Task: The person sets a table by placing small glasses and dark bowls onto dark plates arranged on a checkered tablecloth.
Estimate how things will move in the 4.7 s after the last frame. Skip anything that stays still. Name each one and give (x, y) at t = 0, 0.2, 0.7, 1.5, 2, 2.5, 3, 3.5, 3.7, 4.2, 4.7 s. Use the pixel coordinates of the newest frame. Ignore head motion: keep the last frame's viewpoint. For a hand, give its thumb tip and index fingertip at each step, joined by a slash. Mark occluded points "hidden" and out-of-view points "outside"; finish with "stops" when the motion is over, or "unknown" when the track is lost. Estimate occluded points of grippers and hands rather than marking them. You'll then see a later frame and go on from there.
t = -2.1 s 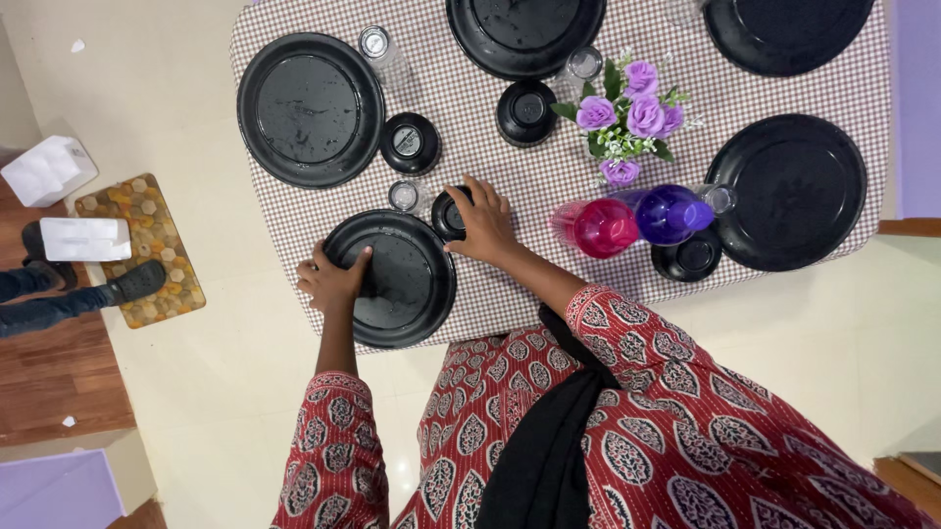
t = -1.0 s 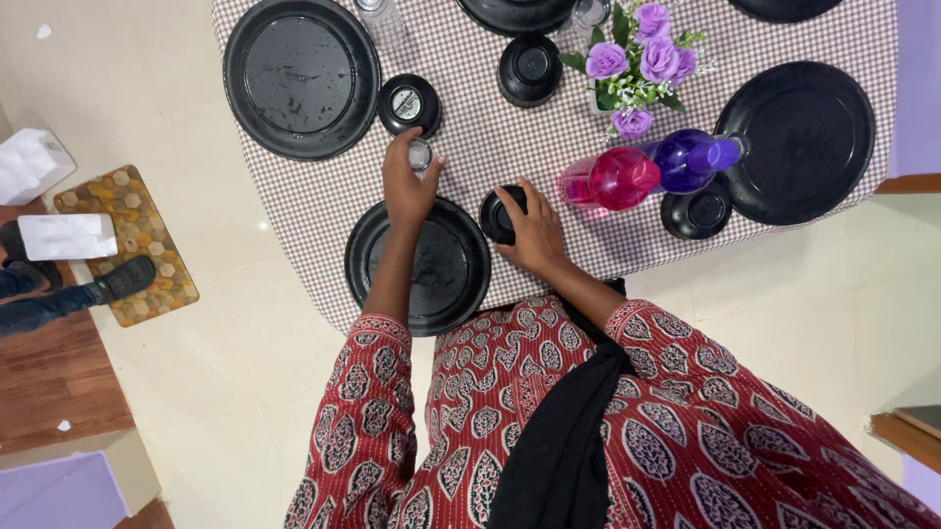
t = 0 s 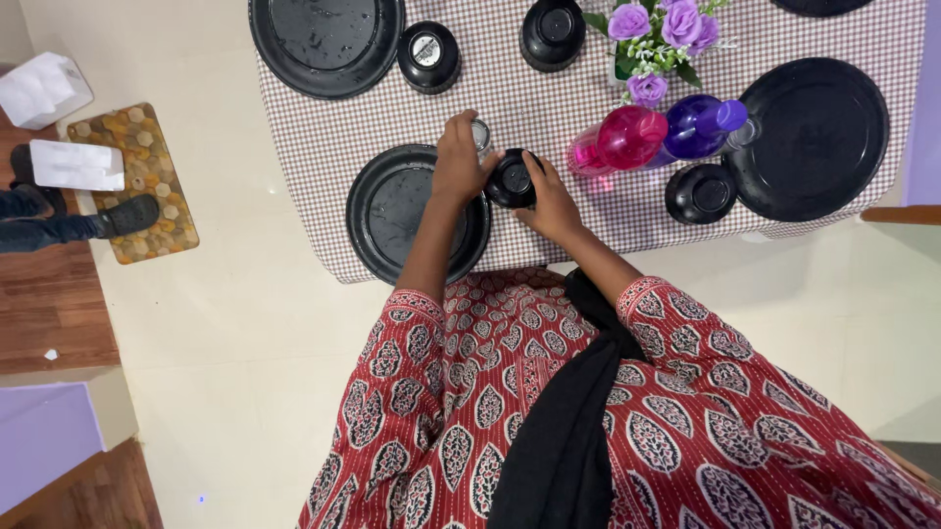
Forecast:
black plate: (806, 140) (806, 140) (806, 140) (806, 140) (806, 140) (806, 140) (806, 140) (872, 112) (883, 100) (919, 96) (919, 96)
small clear glass: (740, 134) (740, 134) (740, 134) (740, 134) (740, 134) (740, 134) (740, 134) (740, 134) (740, 134) (740, 134) (808, 74)
small black bowl: (700, 194) (700, 194) (700, 194) (700, 194) (700, 194) (700, 194) (700, 194) (700, 194) (700, 194) (742, 179) (757, 173)
black bowl with sticker: (428, 56) (428, 56) (428, 56) (428, 56) (428, 56) (434, 12) outside (586, 10) stops
left hand: (500, 157)/(472, 113) (493, 184)/(456, 116) (424, 296)/(384, 220) (413, 197)/(407, 134) (417, 97)/(451, 51) (422, 93)/(454, 34) (462, 68)/(461, 10) (528, 197)/(538, 191) (570, 227)/(584, 218) (590, 234)/(609, 219) (588, 241)/(606, 225)
right hand: (512, 216)/(526, 151) (516, 223)/(529, 157) (502, 213)/(539, 154) (535, 231)/(573, 174) (574, 227)/(619, 184) (587, 226)/(626, 183) (659, 218)/(716, 180) (783, 189)/(821, 165) (800, 168)/(841, 149) (753, 170)/(813, 152) (784, 80)/(833, 54)

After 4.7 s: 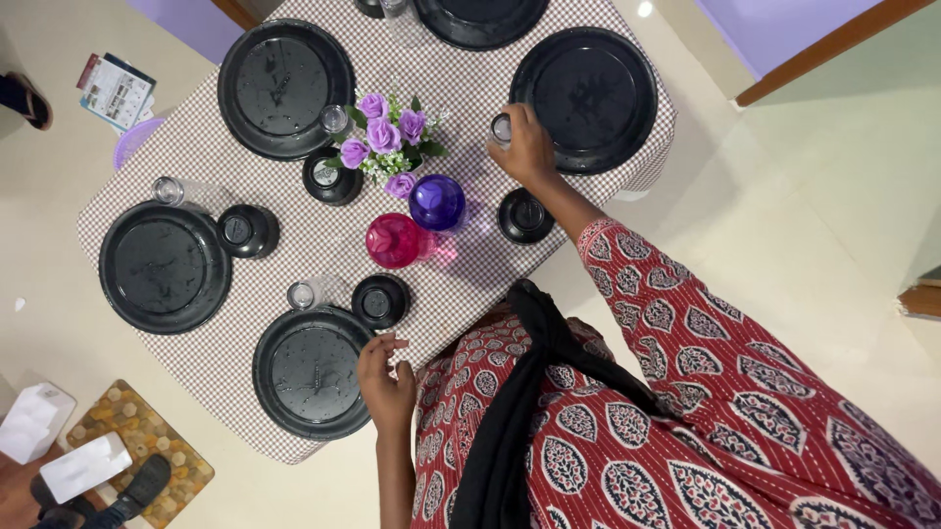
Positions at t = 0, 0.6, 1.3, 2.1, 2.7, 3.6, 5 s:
small black bowl: (525, 215) (525, 215) (502, 173) (506, 186) stops
right hand: (490, 145)/(504, 112) (487, 165)/(520, 102) (498, 206)/(507, 155) (514, 164)/(544, 133) (551, 179)/(560, 142) (549, 179)/(548, 146) (543, 176)/(561, 145)

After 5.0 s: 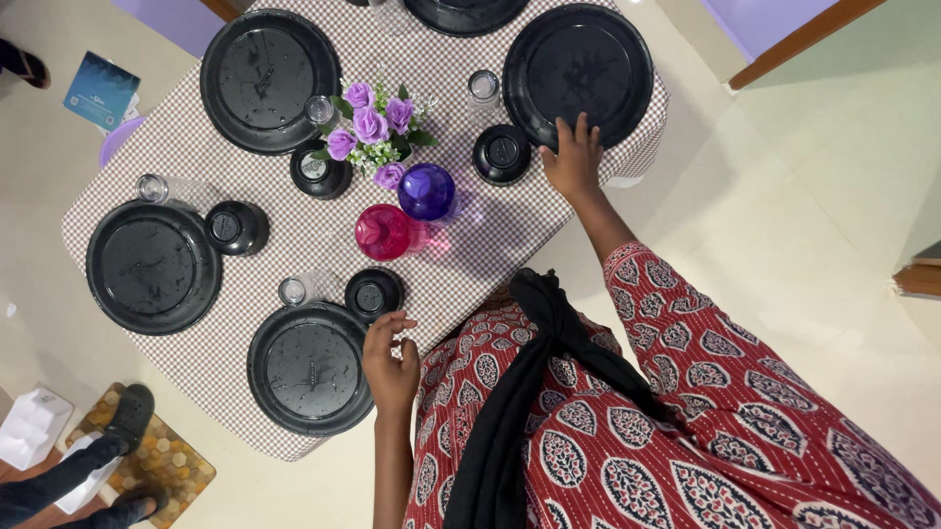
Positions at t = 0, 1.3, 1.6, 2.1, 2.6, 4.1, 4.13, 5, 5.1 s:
small black bowl: (319, 169) (319, 169) (319, 169) (319, 169) (319, 169) (311, 185) (310, 185) (306, 200) (302, 199)
left hand: (404, 341)/(409, 323) (369, 400)/(355, 376) (371, 415)/(297, 420) (368, 423)/(294, 420) (347, 435)/(290, 421) (331, 434)/(292, 409) (331, 434)/(291, 409) (339, 431)/(284, 407) (340, 431)/(284, 407)
right hand: (541, 152)/(558, 120) (467, 336)/(453, 307) (467, 344)/(440, 310) (464, 342)/(440, 304) (342, 315)/(354, 303) (321, 214)/(309, 161) (320, 214)/(309, 161) (314, 224)/(311, 173) (314, 223)/(309, 173)

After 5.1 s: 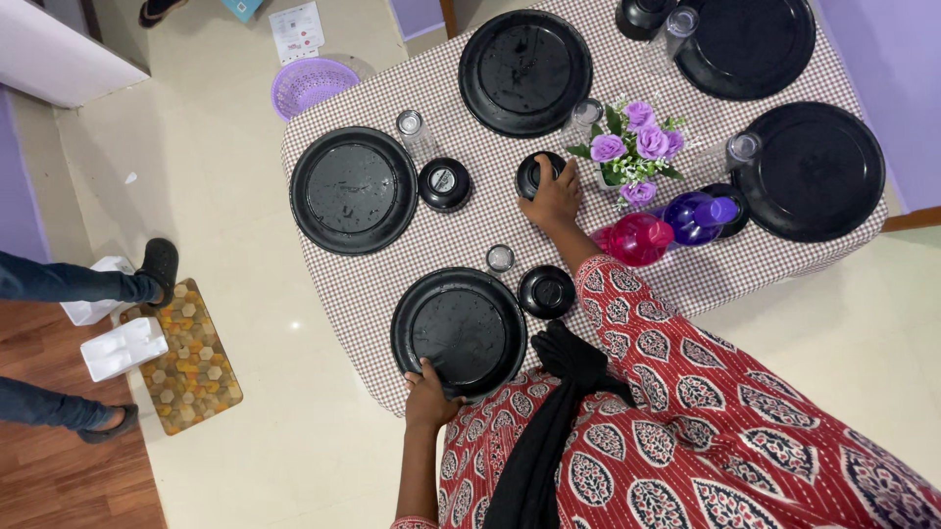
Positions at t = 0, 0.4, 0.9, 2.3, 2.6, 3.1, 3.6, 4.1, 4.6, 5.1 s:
small black bowl: (545, 292) (545, 292) (545, 292) (543, 283) (540, 274) stops
left hand: (464, 402)/(418, 357) (464, 408)/(419, 362) (463, 391)/(421, 363) (480, 390)/(461, 336) (484, 391)/(460, 336) (483, 389)/(454, 337) (481, 389)/(456, 337) (478, 383)/(452, 335) (478, 384)/(452, 340) (465, 370)/(451, 339)
right hand: (520, 201)/(541, 155) (524, 203)/(541, 154) (536, 207)/(541, 155) (548, 315)/(538, 271) (545, 305)/(535, 260) (571, 312)/(563, 299) (574, 318)/(566, 297) (534, 291)/(535, 272) (482, 282)/(478, 244) (481, 281)/(478, 243)

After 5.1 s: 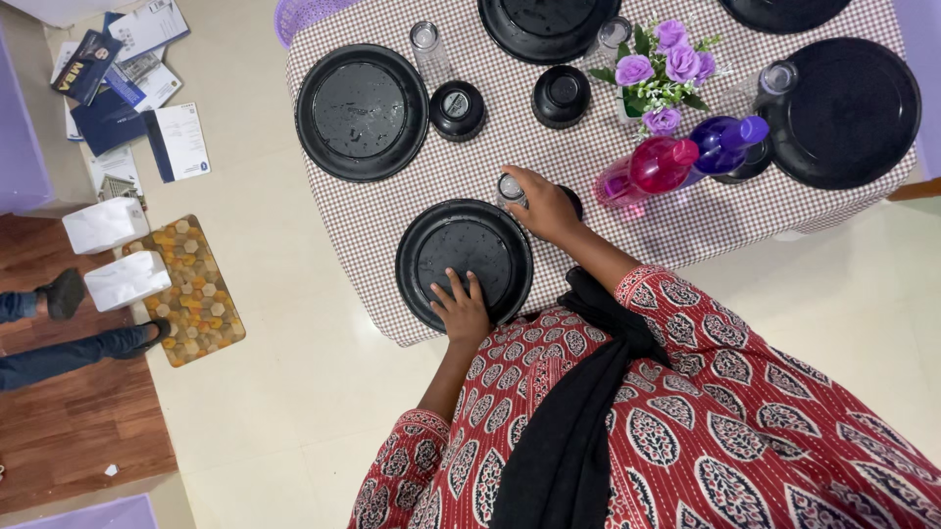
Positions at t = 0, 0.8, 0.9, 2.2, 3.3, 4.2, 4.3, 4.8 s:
small black bowl: (562, 97) (562, 97) (562, 97) (560, 92) outside stops
small clear glass: (610, 41) (610, 41) (610, 41) (610, 41) (610, 41) (590, 48) (582, 46) outside
left hand: (481, 305)/(468, 273) (499, 306)/(472, 230) (492, 299)/(472, 228) (486, 293)/(467, 229) (483, 290)/(465, 228) (489, 297)/(469, 231) stops
right hand: (506, 206)/(505, 165) (510, 205)/(512, 164) (510, 210)/(520, 157) (588, 116)/(538, 82) outside (603, 56)/(607, 36) (593, 57)/(592, 26) outside

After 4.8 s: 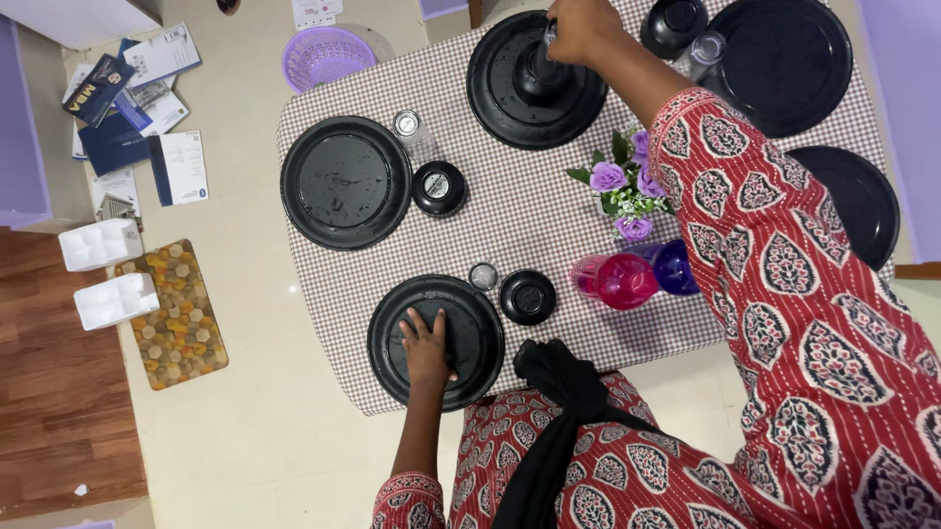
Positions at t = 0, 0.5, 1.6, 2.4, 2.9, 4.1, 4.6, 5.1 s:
small clear glass: (548, 53) (546, 45) (552, 147) (548, 161) (545, 169) (545, 169) (545, 169) hidden
black bowl with sticker: (438, 188) (438, 188) (438, 188) (438, 188) (440, 196) (354, 179) (338, 186) (338, 186)
small clear glass: (413, 134) (413, 134) (413, 134) (413, 134) (413, 134) (413, 134) (423, 147) (415, 172)
left hand: (453, 378)/(439, 310) (454, 377)/(440, 310) (453, 373)/(438, 307) (451, 379)/(437, 310) (456, 380)/(442, 310) (436, 374)/(427, 320) (428, 375)/(419, 321) (422, 376)/(412, 323)
right hand: (554, 51)/(553, 15) (543, 54)/(552, 8) (554, 160)/(560, 137) (519, 185)/(523, 147) (440, 232)/(455, 167) (356, 195)/(356, 140) (426, 156)/(425, 117) (477, 251)/(485, 211)

